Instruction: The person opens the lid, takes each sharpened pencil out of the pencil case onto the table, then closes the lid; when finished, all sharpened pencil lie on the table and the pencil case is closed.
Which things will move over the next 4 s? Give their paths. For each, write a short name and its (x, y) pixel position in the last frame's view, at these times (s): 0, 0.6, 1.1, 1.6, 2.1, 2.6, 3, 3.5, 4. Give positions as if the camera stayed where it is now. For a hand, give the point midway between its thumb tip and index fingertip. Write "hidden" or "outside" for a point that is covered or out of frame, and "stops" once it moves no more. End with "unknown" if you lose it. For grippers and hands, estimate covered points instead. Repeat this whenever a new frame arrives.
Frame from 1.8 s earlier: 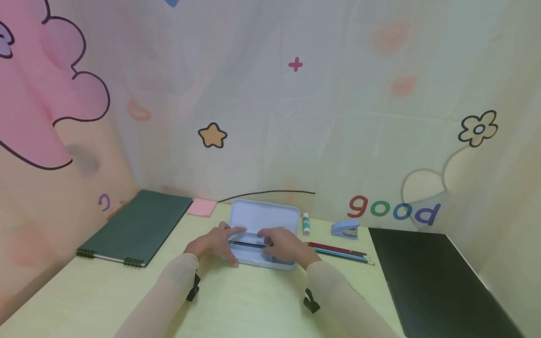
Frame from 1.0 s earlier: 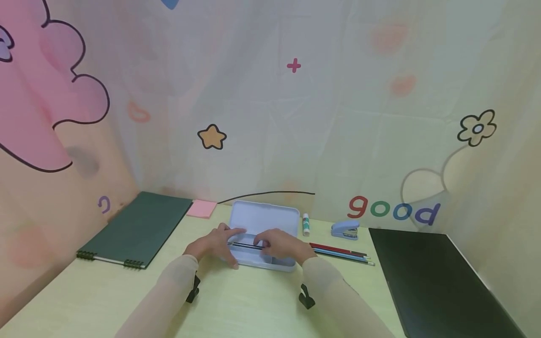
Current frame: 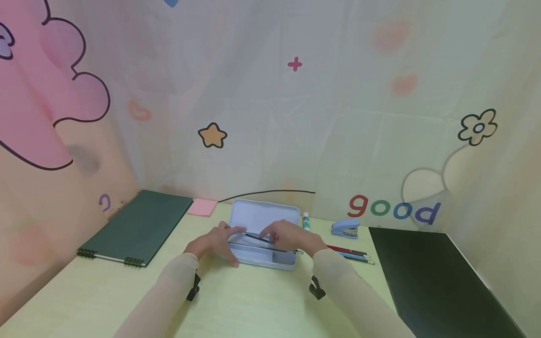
black pencil: (274, 243) (292, 245) (319, 248) (336, 254) (337, 260) stops
right hand: (270, 237) (290, 240) (312, 244) (329, 250) (335, 255) (336, 249) (334, 246) (299, 234) (266, 243)

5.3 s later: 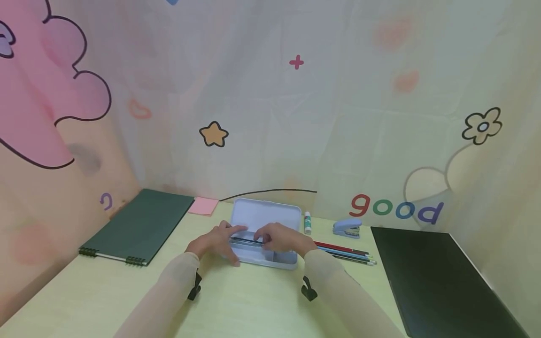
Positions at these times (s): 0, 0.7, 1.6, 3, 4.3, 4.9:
black pencil: (263, 243) (266, 245) (305, 247) (339, 259) stops
right hand: (262, 241) (268, 241) (303, 244) (342, 254) (333, 243) (280, 237)

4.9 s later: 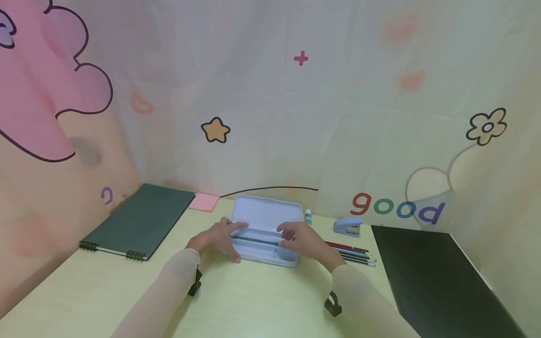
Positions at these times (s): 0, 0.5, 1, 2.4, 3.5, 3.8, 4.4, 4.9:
teal pencil: (262, 241) (262, 242) (263, 243) (300, 247) (339, 258) stops
right hand: (281, 235) (264, 237) (265, 239) (297, 241) (340, 254) (339, 254) (341, 252) (338, 248)

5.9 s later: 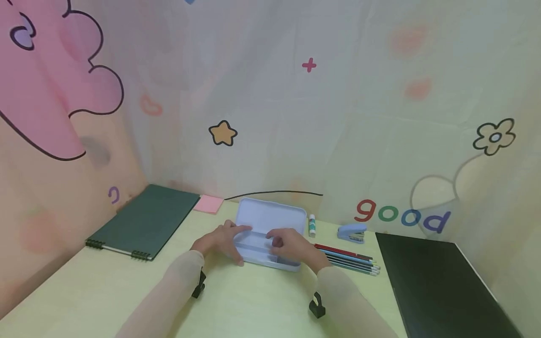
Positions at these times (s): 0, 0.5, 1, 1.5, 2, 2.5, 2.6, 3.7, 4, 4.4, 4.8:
pink-red striped pencil: hidden hidden hidden (268, 247) (271, 246) (277, 244) (281, 245) (342, 263) (343, 269) stops
right hand: (271, 240) (266, 242) (265, 243) (266, 242) (266, 238) (277, 237) (279, 238) (336, 258) (343, 263) stops

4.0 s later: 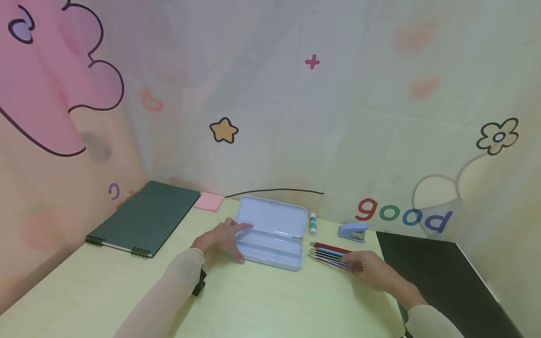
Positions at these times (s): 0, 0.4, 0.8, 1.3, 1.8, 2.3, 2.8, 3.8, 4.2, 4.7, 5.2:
light blue pencil case: (270, 233) (270, 233) (270, 233) (270, 233) (270, 233) (270, 233) (271, 233) (269, 240) (265, 248) stops
right hand: (343, 262) (342, 262) (346, 260) (345, 259) (331, 233) (297, 208) (291, 205) (287, 216) (285, 230) (284, 251) (280, 256)

